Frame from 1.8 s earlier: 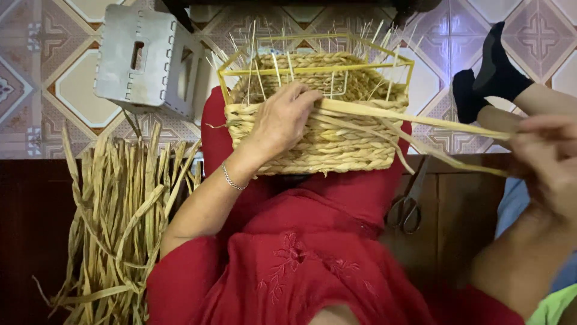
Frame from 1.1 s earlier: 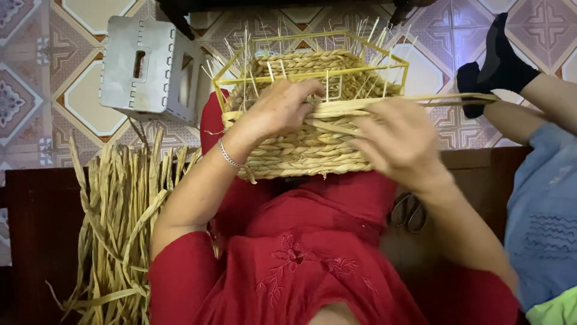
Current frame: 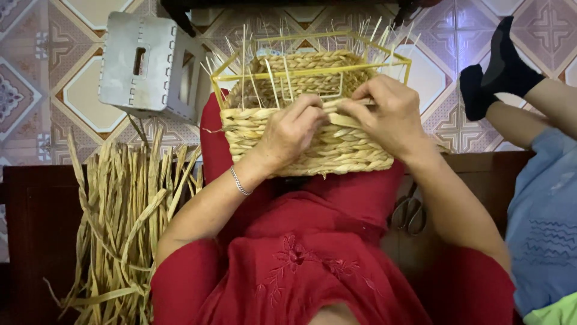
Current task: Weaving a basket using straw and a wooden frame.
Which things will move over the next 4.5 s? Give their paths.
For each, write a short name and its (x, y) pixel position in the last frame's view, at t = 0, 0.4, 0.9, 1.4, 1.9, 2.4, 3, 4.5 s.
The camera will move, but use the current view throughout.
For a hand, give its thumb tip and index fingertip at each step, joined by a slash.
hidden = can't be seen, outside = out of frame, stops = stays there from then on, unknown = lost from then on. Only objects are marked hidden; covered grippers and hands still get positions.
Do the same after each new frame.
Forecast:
woven straw basket with yellow frame: (311, 108) (311, 108) (306, 109) (318, 117) (316, 120) (312, 123) (313, 118) (310, 117)
long dried straw strand: hidden hidden hidden hidden (157, 195) (238, 191) (428, 225) (404, 120)
left hand: (328, 118)/(320, 111) (327, 93)/(317, 94) (325, 94)/(317, 88) (229, 83)/(237, 78) (168, 161)/(162, 165) (288, 164)/(293, 150) (326, 115)/(324, 109) (350, 110)/(351, 108)
right hand: (342, 106)/(357, 100) (353, 114)/(371, 121) (377, 122)/(394, 133) (393, 126)/(407, 137) (401, 128)/(412, 125) (309, 173)/(302, 153) (453, 114)/(451, 112) (369, 146)/(377, 134)

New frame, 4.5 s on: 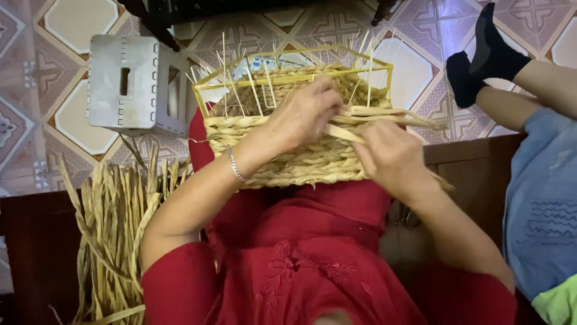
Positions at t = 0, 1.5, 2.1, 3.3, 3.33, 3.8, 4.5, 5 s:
long dried straw strand: (388, 114) (433, 116) (463, 118) (403, 120) (402, 122) (414, 179) (400, 166) (470, 133)
left hand: (334, 109)/(335, 106) (337, 86)/(337, 74) (343, 131)/(349, 111) (349, 102)/(345, 84) (347, 103)/(344, 87) (366, 122)/(361, 112) (353, 98)/(355, 90) (360, 111)/(376, 93)
right hand: (355, 142)/(361, 131) (359, 128)/(378, 112) (363, 110)/(372, 98) (387, 135)/(397, 111) (391, 133)/(400, 114) (411, 78)/(416, 79) (385, 106)/(391, 99) (386, 109)/(392, 105)

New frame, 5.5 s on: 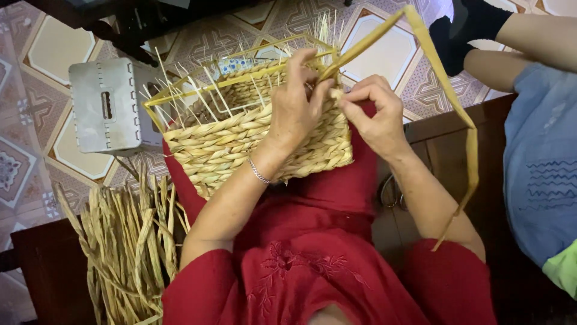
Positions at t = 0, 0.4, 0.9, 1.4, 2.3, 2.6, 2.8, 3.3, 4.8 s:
long dried straw strand: (424, 41) (424, 33) (412, 25) (364, 1) (363, 61) (276, 42) (257, 41) (318, 71) (275, 203)
left hand: (330, 78)/(317, 57) (324, 73)/(318, 67) (326, 86)/(323, 71) (332, 107)/(328, 84) (297, 114)/(299, 97) (296, 115)/(301, 95) (296, 114)/(314, 84) (318, 111)/(335, 83) (321, 120)/(326, 105)
right hand: (345, 99)/(348, 97) (341, 67)/(334, 61) (335, 66)/(327, 54) (343, 57)/(361, 55) (354, 61)/(348, 60) (373, 63)/(354, 64) (356, 57)/(349, 61) (404, 67)/(392, 74) (347, 68)/(345, 62)

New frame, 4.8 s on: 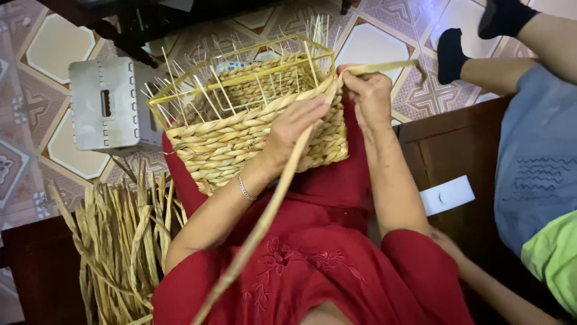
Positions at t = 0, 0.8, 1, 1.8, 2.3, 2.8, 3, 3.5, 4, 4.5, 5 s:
long dried straw strand: (275, 200) (292, 213) (289, 210) (288, 216) (290, 216) (282, 215) (257, 199) (247, 139) (244, 100) (289, 138) (251, 139)
left hand: (322, 122)/(328, 106) (331, 84)/(333, 65) (330, 74)/(330, 52) (320, 103)/(325, 92) (319, 114)/(314, 91) (192, 150)/(206, 148) (196, 156)/(212, 150) (312, 93)/(312, 90) (316, 120)/(317, 110) (248, 118)/(252, 110) (272, 140)/(278, 126)
right hand: (347, 75)/(345, 68) (345, 60)/(328, 72) (345, 66)/(330, 70) (340, 76)/(345, 80) (355, 109)/(350, 99) (343, 105)/(327, 80) (338, 87)/(324, 79) (338, 79)/(329, 74) (319, 74)/(313, 73) (319, 75)/(319, 78) (309, 90)/(297, 81)

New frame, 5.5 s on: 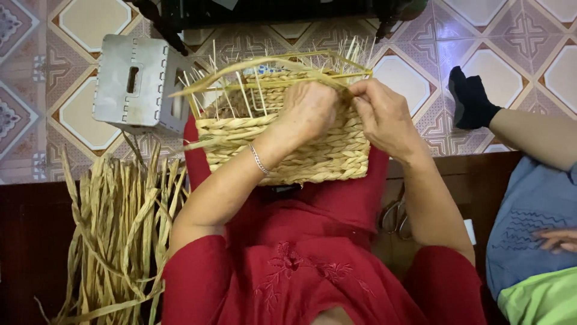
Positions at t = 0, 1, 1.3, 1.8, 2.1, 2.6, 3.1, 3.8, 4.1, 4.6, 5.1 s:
woven straw basket with yellow frame: (281, 117) (285, 113) (283, 115) (282, 115) (282, 119) (293, 115) stops
long dried straw strand: (261, 61) (288, 142) (290, 136) (290, 136) (290, 136) (284, 135) (282, 138) (279, 136) (283, 135) (307, 120) (307, 120)
long dried straw strand: hidden hidden hidden hidden hidden hidden (146, 208) (123, 183) (177, 156) (257, 140) (256, 143)
left hand: (335, 102)/(328, 102) (262, 123)/(265, 123) (222, 146)/(210, 141) (214, 141)/(210, 129) (210, 134)/(210, 126) (157, 179)/(145, 171) (142, 198)/(144, 197) (118, 183)/(128, 183) (190, 140)/(198, 133) (293, 144)/(300, 120) (294, 145)/(300, 124)
right hand: (358, 96)/(352, 90) (344, 89)/(340, 97) (362, 89)/(359, 87) (376, 102)/(373, 85) (380, 115)/(372, 108) (355, 97)/(357, 81) (350, 93)/(350, 91) (344, 96)/(345, 93) (348, 96)/(351, 87) (347, 109)/(353, 87) (357, 111)/(357, 99)

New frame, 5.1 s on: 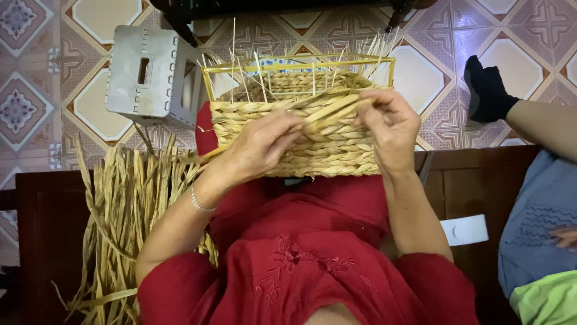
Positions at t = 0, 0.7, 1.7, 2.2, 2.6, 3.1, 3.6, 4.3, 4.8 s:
long dried straw strand: (261, 140) (220, 203) (226, 157) (223, 162) (216, 168) (197, 181) (224, 169) (247, 163) (252, 176)
left hand: (300, 142)/(306, 122) (231, 182)/(225, 151) (348, 102)/(345, 94) (285, 142)/(294, 124) (300, 110)/(307, 96) (331, 92)/(326, 90) (305, 110)/(316, 100) (242, 121)/(234, 108) (246, 175)/(242, 168)
right hand: (365, 109)/(364, 97) (293, 168)/(292, 162) (356, 105)/(359, 103) (352, 83)/(343, 76) (350, 90)/(346, 84) (357, 92)/(352, 88) (341, 94)/(334, 91) (335, 85)/(347, 65) (341, 82)/(346, 66)

